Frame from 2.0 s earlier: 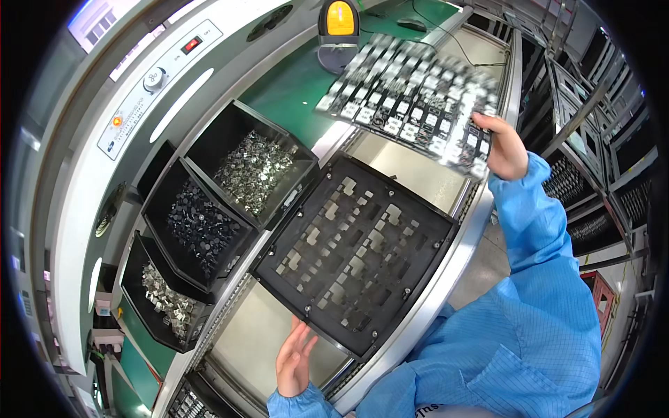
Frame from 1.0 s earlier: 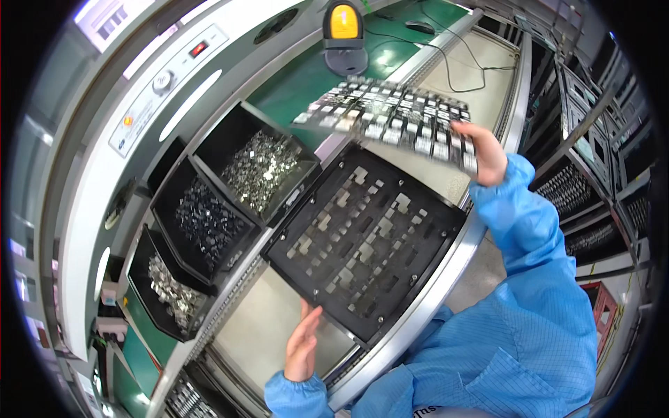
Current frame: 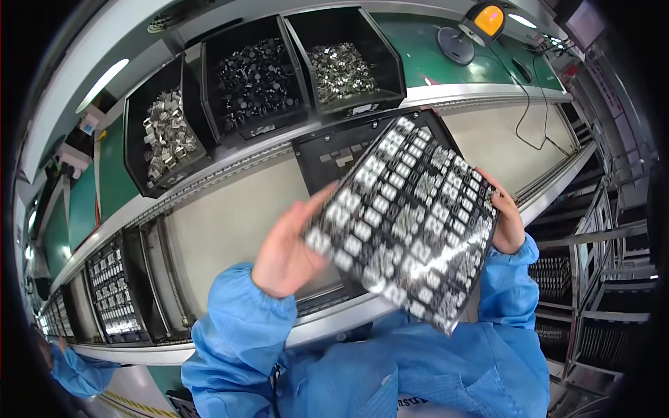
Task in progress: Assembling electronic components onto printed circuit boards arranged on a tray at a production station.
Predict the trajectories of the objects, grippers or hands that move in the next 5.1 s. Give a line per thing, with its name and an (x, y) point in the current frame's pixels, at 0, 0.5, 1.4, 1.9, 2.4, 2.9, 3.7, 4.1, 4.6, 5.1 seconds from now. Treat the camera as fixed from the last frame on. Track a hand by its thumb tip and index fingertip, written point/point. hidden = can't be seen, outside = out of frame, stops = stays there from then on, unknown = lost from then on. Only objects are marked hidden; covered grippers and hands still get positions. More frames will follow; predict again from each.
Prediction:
black and white circuit board panel: (410, 217) (404, 184) (384, 194) (393, 194) (386, 199) stops
left hand: (297, 200)/(338, 189) (282, 231)/(285, 191) (363, 296)/(353, 249) (353, 281)/(348, 247) (314, 181)/(312, 155) (310, 170)/(315, 139) (315, 172)/(314, 156) (315, 170)/(314, 156) (301, 198)/(279, 164) (321, 190)/(323, 156)
right hand: (495, 194)/(475, 172) (483, 202)/(482, 177) (424, 267)/(416, 225) (470, 238)/(466, 195) (466, 240)/(460, 214) (413, 163)/(403, 146) (410, 124)/(410, 112) (412, 119)/(418, 116) (433, 94)/(425, 88) (339, 96)/(338, 86)

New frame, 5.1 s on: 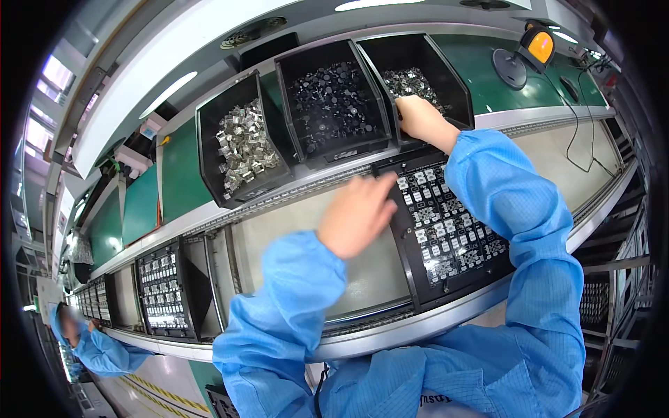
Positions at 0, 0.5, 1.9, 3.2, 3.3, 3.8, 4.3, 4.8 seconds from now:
left hand: (389, 209)/(393, 176) (308, 152)/(309, 154) (375, 200)/(381, 187) (399, 190)/(416, 180) (400, 189)/(418, 177) (331, 135)/(338, 129) (367, 130)/(361, 127) (382, 116)/(377, 113)
right hand: (401, 121)/(400, 111) (418, 113)/(415, 110) (420, 164)/(411, 145) (417, 125)/(410, 121) (422, 120)/(413, 117) (431, 104)/(425, 99) (431, 240)/(421, 231) (428, 243)/(423, 229)

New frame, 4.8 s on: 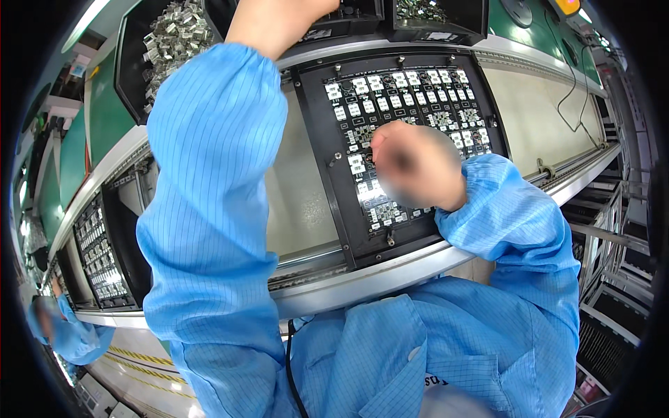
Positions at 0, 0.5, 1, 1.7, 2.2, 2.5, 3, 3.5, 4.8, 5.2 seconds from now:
small round black component: hidden hidden (360, 150) (358, 156) (358, 161) stops
small round black component: hidden hidden hidden hidden hidden hidden hidden (373, 5) (329, 72) (321, 68)
left hand: outside (328, 122)/(339, 108) (355, 157)/(366, 143) (350, 165)/(368, 153) (348, 171)/(354, 158) (368, 65)/(367, 58) (322, 22)/(327, 19) (367, 11)/(367, 6) (323, 75)/(328, 63) (317, 70)/(321, 58)
right hand: (381, 164)/(376, 146) (384, 167)/(374, 150) (416, 14)/(414, 6) (411, 13)/(405, 9) (423, 4)/(415, 0) (436, 11)/(428, 7) (387, 85)/(383, 73) (387, 85)/(381, 72) (361, 86)/(349, 79) (352, 87)/(341, 79)

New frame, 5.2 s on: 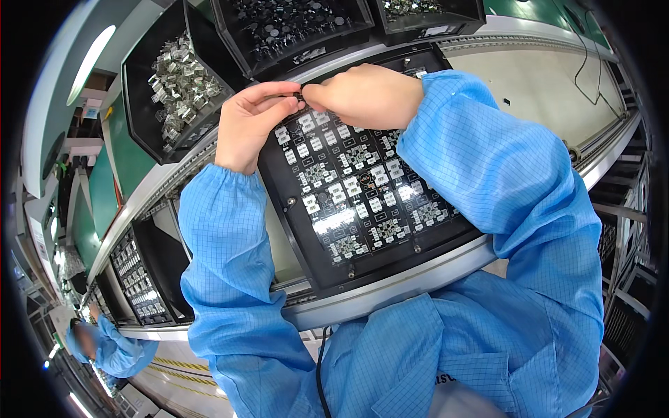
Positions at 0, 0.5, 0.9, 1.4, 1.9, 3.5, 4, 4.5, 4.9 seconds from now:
small round black component: (299, 97) (324, 108) hidden hidden hidden hidden hidden hidden hidden
small round black component: hidden hidden hidden hidden hidden hidden hidden (365, 34) (369, 127)
small silver metal component: hidden hidden hidden hidden hidden (484, 134) (407, 159) (400, 168) hidden
left hand: (294, 102)/(296, 87) (315, 117)/(329, 90) (317, 115)/(338, 95) (309, 117)/(337, 100) (296, 49)/(308, 44) (289, 39)/(285, 35) (301, 30)/(301, 26) (355, 42)/(350, 36) (360, 131)/(374, 116)
right hand: (336, 109)/(322, 103) outside outside (390, 11)/(382, 8) outside (497, 141)/(489, 127) (419, 163)/(411, 153) (416, 171)/(404, 162) (422, 21)/(418, 9)

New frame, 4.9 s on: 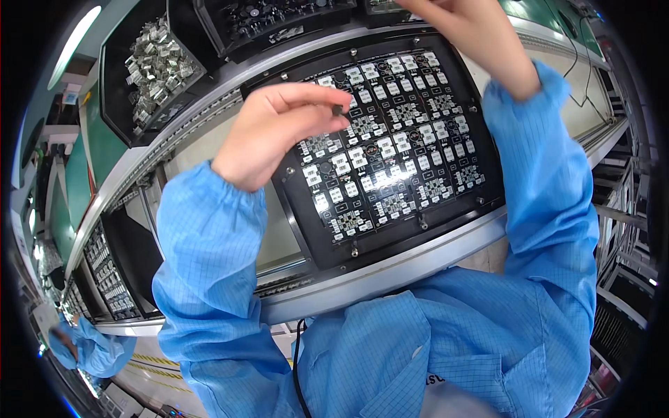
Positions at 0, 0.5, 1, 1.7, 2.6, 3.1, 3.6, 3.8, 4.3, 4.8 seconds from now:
small round black component: (338, 110) (361, 138) (360, 151) hidden hidden hidden hidden hidden hidden hidden
small round black component: hidden hidden hidden hidden hidden hidden hidden (339, 36) (352, 66) (347, 73)
left hand: (328, 114)/(343, 98) (355, 148)/(366, 128) (342, 159)/(366, 136) (353, 169)/(379, 147) (288, 10)/(291, 4) outside (333, 10)/(338, 5) (334, 35)/(339, 32) (345, 71)/(351, 61) (340, 75)/(345, 65)
right hand: (403, 2)/outside outside outside outside (363, 71)/(353, 64) outside outside outside outside outside

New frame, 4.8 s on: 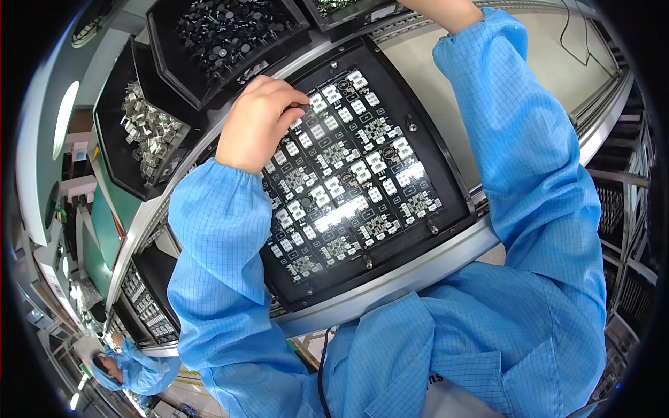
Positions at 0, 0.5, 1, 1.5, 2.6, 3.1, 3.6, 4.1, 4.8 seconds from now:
small round black component: hidden hidden hidden hidden hidden outside (271, 121) (314, 152) (330, 174)
left hand: (299, 112)/(301, 100) (287, 118)/(295, 105) (273, 123)/(292, 105) (278, 123)/(286, 113) (256, 32)/(256, 33) outside (256, 120)/(272, 112) (309, 161)/(309, 139) (320, 190)/(331, 157)
right hand: outside outside outside outside (373, 42)/(353, 21) outside outside outside outside

